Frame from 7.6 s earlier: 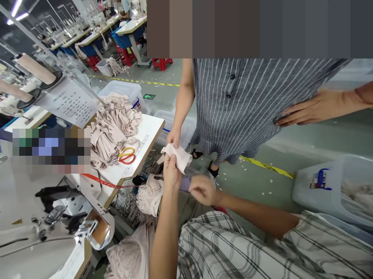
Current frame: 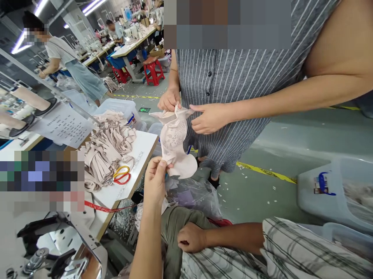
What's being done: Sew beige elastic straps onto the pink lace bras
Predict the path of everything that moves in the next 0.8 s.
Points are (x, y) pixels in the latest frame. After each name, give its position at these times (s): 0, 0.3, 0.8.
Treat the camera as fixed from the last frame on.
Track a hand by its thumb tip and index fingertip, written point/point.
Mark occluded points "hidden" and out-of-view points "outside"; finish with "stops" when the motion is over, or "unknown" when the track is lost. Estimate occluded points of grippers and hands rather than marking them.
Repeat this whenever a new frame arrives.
pink lace bra: (174, 141) (173, 146) (182, 148)
left hand: (165, 160)/(166, 163) (159, 166)/(159, 165) (151, 177)/(153, 178)
right hand: (179, 214)/(179, 221) (183, 249)/(189, 247) (182, 251)/(188, 250)

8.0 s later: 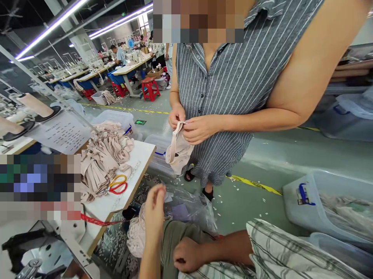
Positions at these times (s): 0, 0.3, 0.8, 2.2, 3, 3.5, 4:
pink lace bra: (179, 149) (183, 145) (196, 140) hidden hidden hidden hidden
pink lace bra: (138, 234) (138, 234) (138, 234) (143, 254) (145, 247) (145, 247) hidden
left hand: (165, 188)/(164, 185) (170, 123)/(177, 128) (154, 186)/(158, 188) (153, 274)/(154, 267) outside outside outside
right hand: (179, 263)/(182, 270) (180, 263)/(186, 270) (180, 241)/(187, 248) (156, 230)/(154, 229) outside outside unknown

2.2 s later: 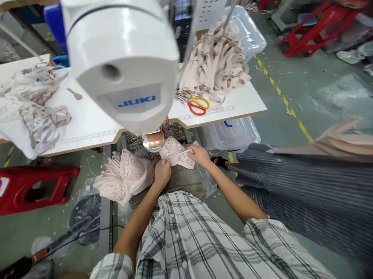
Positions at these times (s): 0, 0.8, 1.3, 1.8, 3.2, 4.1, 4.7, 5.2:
pink lace bra: hidden (122, 188) (195, 203) (174, 176) (183, 168) stops
left hand: (171, 166)/(173, 164) (123, 202)/(120, 216) (175, 171)/(176, 172) (158, 162)/(162, 160) (169, 165)/(170, 166) stops
right hand: (190, 153)/(188, 151) (139, 201)/(137, 185) (199, 199)/(192, 199) unknown

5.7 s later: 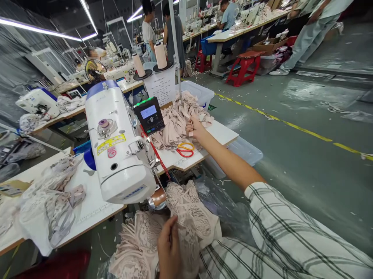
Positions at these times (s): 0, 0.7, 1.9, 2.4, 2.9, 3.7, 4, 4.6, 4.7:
pink lace bra: (192, 226) (187, 225) (173, 221) (171, 217) (170, 219) (170, 218) (173, 214) stops
beige elastic strap: (189, 127) (182, 192) (163, 202) (158, 201) hidden hidden hidden hidden hidden
left hand: (174, 225)/(176, 218) (181, 212)/(186, 208) (164, 212)/(168, 204) (162, 208)/(166, 201) (159, 203)/(163, 198) (159, 202)/(163, 198) (160, 202)/(163, 198) (157, 206)/(159, 201) (156, 206)/(158, 202)
right hand: (183, 113)/(184, 122) (180, 192)/(178, 193) (156, 182)/(157, 182) (158, 181)/(162, 182) unknown

